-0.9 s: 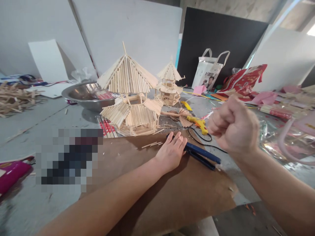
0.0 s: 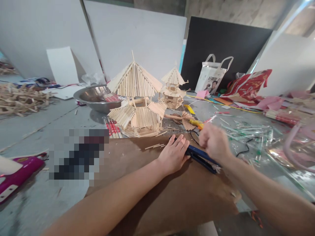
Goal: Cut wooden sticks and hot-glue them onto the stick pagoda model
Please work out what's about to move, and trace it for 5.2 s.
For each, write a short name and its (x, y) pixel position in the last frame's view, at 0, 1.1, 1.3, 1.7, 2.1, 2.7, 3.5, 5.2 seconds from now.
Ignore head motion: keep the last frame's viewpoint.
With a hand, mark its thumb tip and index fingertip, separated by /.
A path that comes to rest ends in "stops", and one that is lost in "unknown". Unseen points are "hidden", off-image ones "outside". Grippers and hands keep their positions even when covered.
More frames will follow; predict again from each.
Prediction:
blue-handled cutter: (197, 154) (184, 145) (183, 146) (180, 153) (188, 158) (194, 141) (195, 141) (196, 161)
long wooden stick: (153, 146) (170, 148) (168, 143) (169, 134) (172, 135) (173, 129) (176, 137) (162, 159)
left hand: (190, 158)/(190, 144) (165, 153)/(164, 155) (162, 146)/(160, 152) (166, 137)/(164, 144) (169, 139)/(168, 144) (171, 135)/(170, 143) (177, 141)/(174, 149) (188, 165)/(198, 153)
right hand: (202, 126)/(208, 141) (186, 149)/(186, 148) (187, 152)/(189, 150) (192, 161)/(183, 150) (203, 172)/(190, 148) (201, 153)/(199, 151) (201, 151)/(202, 152) unknown

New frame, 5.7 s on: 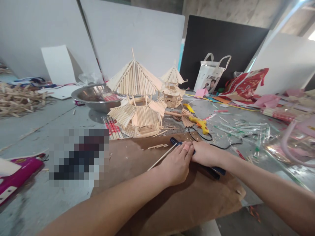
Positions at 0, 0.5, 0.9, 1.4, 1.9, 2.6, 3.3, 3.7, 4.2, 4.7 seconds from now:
blue-handled cutter: (195, 157) (200, 158) (199, 158) (196, 159) (196, 154) (197, 145) (197, 145) (196, 142) (197, 143) (198, 152)
long wooden stick: (162, 157) (162, 157) (162, 157) (162, 157) (162, 157) (173, 142) (178, 136) (179, 136) (180, 135) hidden
left hand: (188, 164)/(195, 148) (189, 165)/(195, 149) (191, 167)/(195, 149) (192, 171)/(196, 151) (187, 161)/(191, 147) (167, 148)/(167, 146) (174, 142)/(173, 144) (175, 142)/(174, 143) (174, 143)/(174, 144) (189, 158)/(194, 147)
right hand: (190, 155)/(187, 153) (212, 133)/(219, 141) (208, 137)/(221, 151) (200, 144)/(211, 156) (191, 158)/(195, 155) (201, 157)/(194, 148) (199, 157)/(200, 158) (201, 156)/(194, 154) (201, 155)/(194, 152) (196, 160)/(190, 149)

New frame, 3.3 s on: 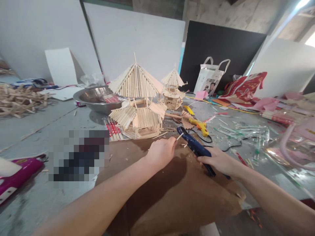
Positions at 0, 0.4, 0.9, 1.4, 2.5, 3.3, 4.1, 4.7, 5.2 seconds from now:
blue-handled cutter: (196, 147) (195, 145) (196, 145) (198, 154) (198, 165) (196, 162) (194, 150) (196, 148) (197, 149)
long wooden stick: (178, 138) (179, 138) (180, 137) hidden (160, 162) (160, 162) (166, 151) (178, 139) (179, 140)
left hand: (174, 144)/(173, 146) (175, 144)/(174, 145) (174, 145)/(174, 146) (189, 160)/(194, 149) (189, 175)/(196, 155) (191, 176)/(197, 154) (158, 158)/(159, 158) (174, 144)/(173, 149) (174, 145)/(174, 147)
right hand: (199, 159)/(200, 161) (201, 158)/(194, 156) (201, 157)/(194, 154) (195, 162)/(190, 151) (220, 143)/(230, 161) (196, 159)/(197, 155) (203, 166)/(198, 166) (208, 167)/(197, 163) (208, 166)/(193, 155)

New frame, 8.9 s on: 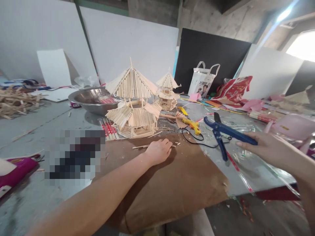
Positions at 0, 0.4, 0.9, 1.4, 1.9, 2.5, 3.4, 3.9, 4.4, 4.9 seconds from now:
short wooden stick piece: hidden hidden hidden hidden hidden hidden hidden (182, 148) (179, 141) (176, 134)
left hand: (171, 149)/(171, 147) (174, 150)/(172, 147) (174, 147)/(172, 147) (170, 149)/(172, 149) (170, 149)/(173, 148) (171, 150)/(172, 150) (173, 147)/(172, 148) (174, 143)/(172, 146) (175, 143)/(172, 146) (176, 135)/(172, 138)

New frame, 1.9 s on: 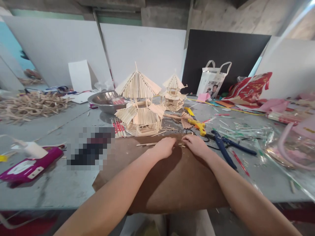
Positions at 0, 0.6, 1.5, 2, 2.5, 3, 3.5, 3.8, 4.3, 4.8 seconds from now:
short wooden stick piece: hidden hidden hidden (184, 147) (180, 140) (177, 132) (176, 133) stops
left hand: (172, 147)/(175, 147) (173, 148)/(174, 148) (175, 145)/(174, 147) (176, 142)/(174, 145) (177, 142)/(174, 144) (177, 133)/(173, 136) (178, 133)/(176, 135) (179, 134)/(179, 135) (179, 134)/(178, 136) (180, 136)/(178, 139)
right hand: (185, 140)/(183, 142) (193, 133)/(193, 132) (195, 131)/(194, 132) (187, 137)/(187, 138) (182, 145)/(181, 146) (176, 133)/(177, 136) (176, 134)/(177, 134) (177, 134)/(178, 131) (177, 137)/(173, 133) (177, 139)/(174, 137)

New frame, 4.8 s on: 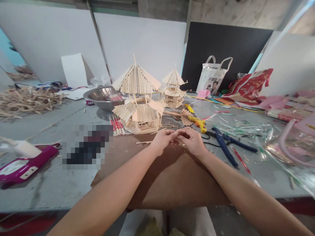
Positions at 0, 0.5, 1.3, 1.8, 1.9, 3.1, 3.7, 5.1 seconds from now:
large stick pagoda model: (138, 98) (138, 98) (138, 98) (138, 98) (138, 98) hidden (138, 96) (120, 96)
left hand: (181, 133)/(179, 136) (179, 131)/(176, 135) (157, 110)/(158, 112) (157, 128)/(158, 133) (156, 133)/(156, 138) (150, 135)/(151, 139) (143, 131)/(145, 134) (154, 138)/(155, 139)
right hand: (177, 136)/(174, 134) (178, 134)/(176, 128) (178, 124)/(175, 123) (167, 128)/(163, 128) (165, 128)/(162, 126) unknown

